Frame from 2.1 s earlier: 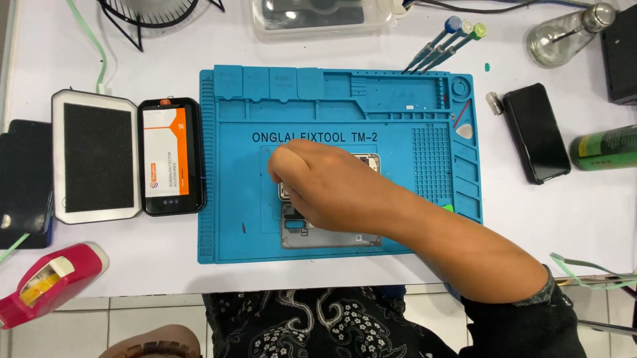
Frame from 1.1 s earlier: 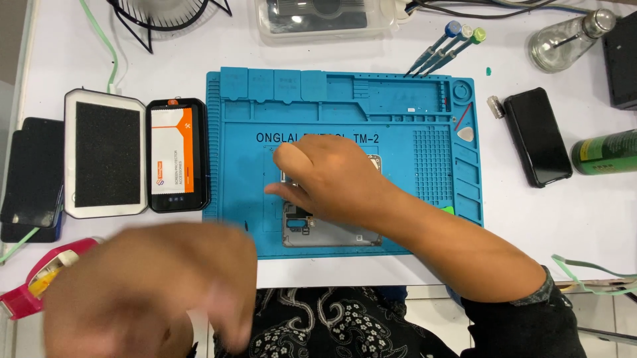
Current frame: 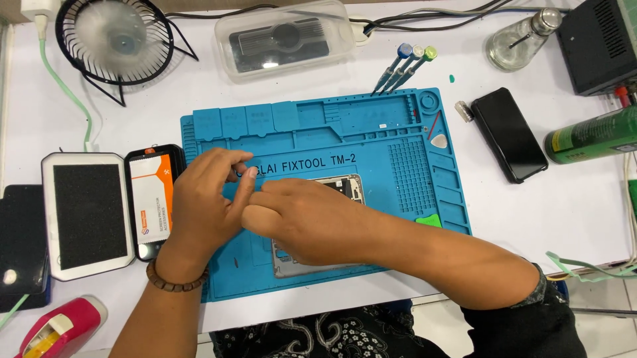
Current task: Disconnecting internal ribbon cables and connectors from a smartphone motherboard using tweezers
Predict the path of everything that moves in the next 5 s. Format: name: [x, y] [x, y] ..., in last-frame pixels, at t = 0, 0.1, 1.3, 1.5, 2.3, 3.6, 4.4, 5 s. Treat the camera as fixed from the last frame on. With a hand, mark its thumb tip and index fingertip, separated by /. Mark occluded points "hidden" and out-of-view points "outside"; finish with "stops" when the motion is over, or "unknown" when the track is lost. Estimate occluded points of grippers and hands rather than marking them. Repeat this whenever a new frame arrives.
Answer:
right hand: [270, 224]/[254, 224] [270, 228]/[252, 227] [270, 214]/[266, 213] [265, 223]/[257, 211] [258, 213]/[266, 198] [263, 212]/[270, 201] [262, 210]/[269, 211] [263, 205]/[273, 207]

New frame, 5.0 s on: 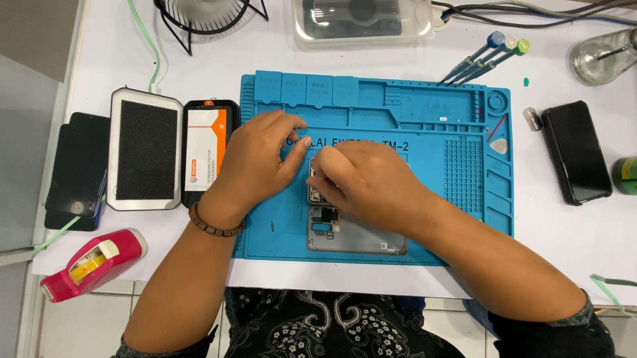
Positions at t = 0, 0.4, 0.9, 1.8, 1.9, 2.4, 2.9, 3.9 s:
small precision screwdriver: hidden hidden hidden [323, 183] [324, 176] [322, 187] [328, 175] [341, 151]
left hand: [306, 139]/[307, 128] [307, 139]/[306, 127] [306, 140]/[307, 128] [307, 141]/[308, 127] [307, 141]/[308, 129] [307, 141]/[307, 129] [306, 142]/[308, 129] [306, 169]/[315, 157]
right hand: [316, 174]/[328, 177] [315, 195]/[316, 189] [327, 182]/[318, 188] [314, 189]/[319, 178] [313, 179]/[327, 172] [321, 189]/[319, 182] [324, 183]/[319, 189] [339, 160]/[336, 146]

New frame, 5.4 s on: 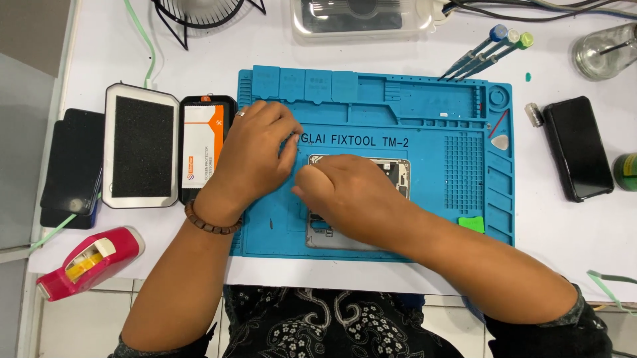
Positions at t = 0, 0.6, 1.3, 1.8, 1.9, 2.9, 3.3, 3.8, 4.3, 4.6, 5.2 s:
right hand: [313, 187]/[312, 189] [302, 192]/[307, 175] [314, 207]/[302, 197] [321, 191]/[313, 194] [326, 201]/[309, 204] [305, 198]/[309, 184] [317, 191]/[313, 190] [309, 183]/[319, 179] [318, 204]/[305, 197] [311, 184]/[317, 181] [313, 186]/[318, 176]

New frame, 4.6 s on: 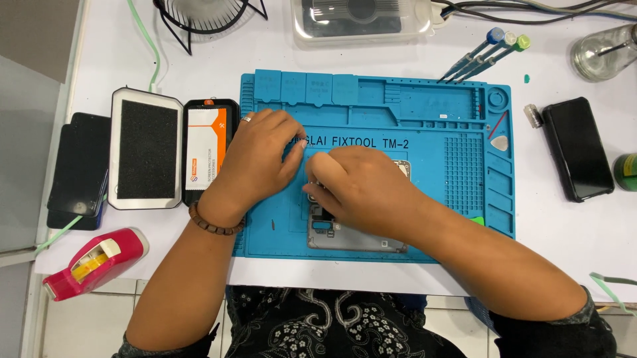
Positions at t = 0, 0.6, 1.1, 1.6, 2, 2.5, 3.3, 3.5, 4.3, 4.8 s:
left hand: [303, 143]/[302, 140] [303, 143]/[302, 142] [303, 144]/[301, 143] [299, 142]/[300, 140] [296, 161]/[297, 99] [306, 152]/[300, 102] [310, 152]/[298, 99] [306, 146]/[299, 99] [306, 140]/[299, 100] [305, 139]/[298, 106]
right hand: [313, 185]/[318, 181] [314, 187]/[319, 177] [319, 202]/[308, 200] [312, 188]/[315, 187] [312, 186]/[325, 176] [310, 192]/[322, 166] [313, 177]/[328, 179] [325, 189]/[324, 179] [302, 203]/[319, 178] [319, 194]/[314, 184]

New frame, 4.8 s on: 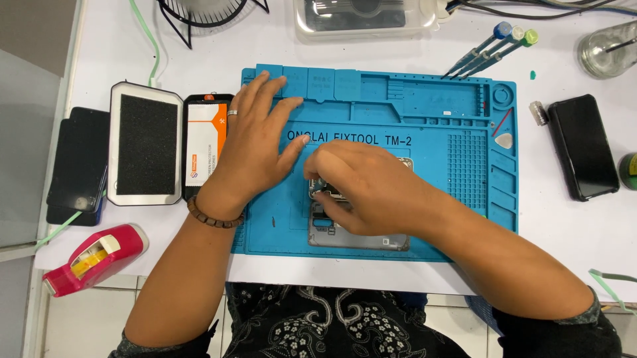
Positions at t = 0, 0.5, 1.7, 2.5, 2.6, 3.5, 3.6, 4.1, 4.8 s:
small precision screwdriver: [318, 186] [321, 182] [349, 148] [330, 174] [329, 173] hidden hidden hidden hidden
left hand: [307, 136]/[300, 102] [308, 137]/[302, 106] [304, 140]/[304, 138] [306, 138]/[299, 138] [306, 138]/[300, 136] [284, 130]/[284, 130] [288, 143]/[286, 133] [295, 149]/[286, 154] [300, 147]/[290, 154]
right hand: [321, 192]/[316, 182] [330, 187]/[321, 183] [339, 158]/[345, 145] [326, 180]/[333, 171] [324, 179]/[331, 171] [334, 204]/[328, 193] [313, 211]/[331, 178] [338, 194]/[327, 189] [317, 182]/[343, 182]

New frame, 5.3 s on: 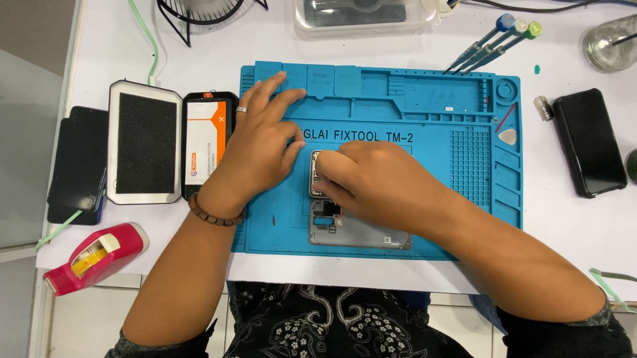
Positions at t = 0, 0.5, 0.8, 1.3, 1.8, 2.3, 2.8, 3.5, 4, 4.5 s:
left hand: [304, 140]/[294, 148] [297, 142]/[288, 139] [300, 140]/[293, 144] [303, 137]/[298, 139] [306, 136]/[301, 133] stops
right hand: [319, 183]/[341, 178] [323, 182]/[329, 178] [312, 192]/[333, 171] [315, 184]/[337, 176] [311, 186]/[339, 174] [318, 180]/[337, 181] [318, 181]/[340, 182] [327, 182]/[331, 183] [322, 180]/[329, 183] [338, 186]/[330, 178]

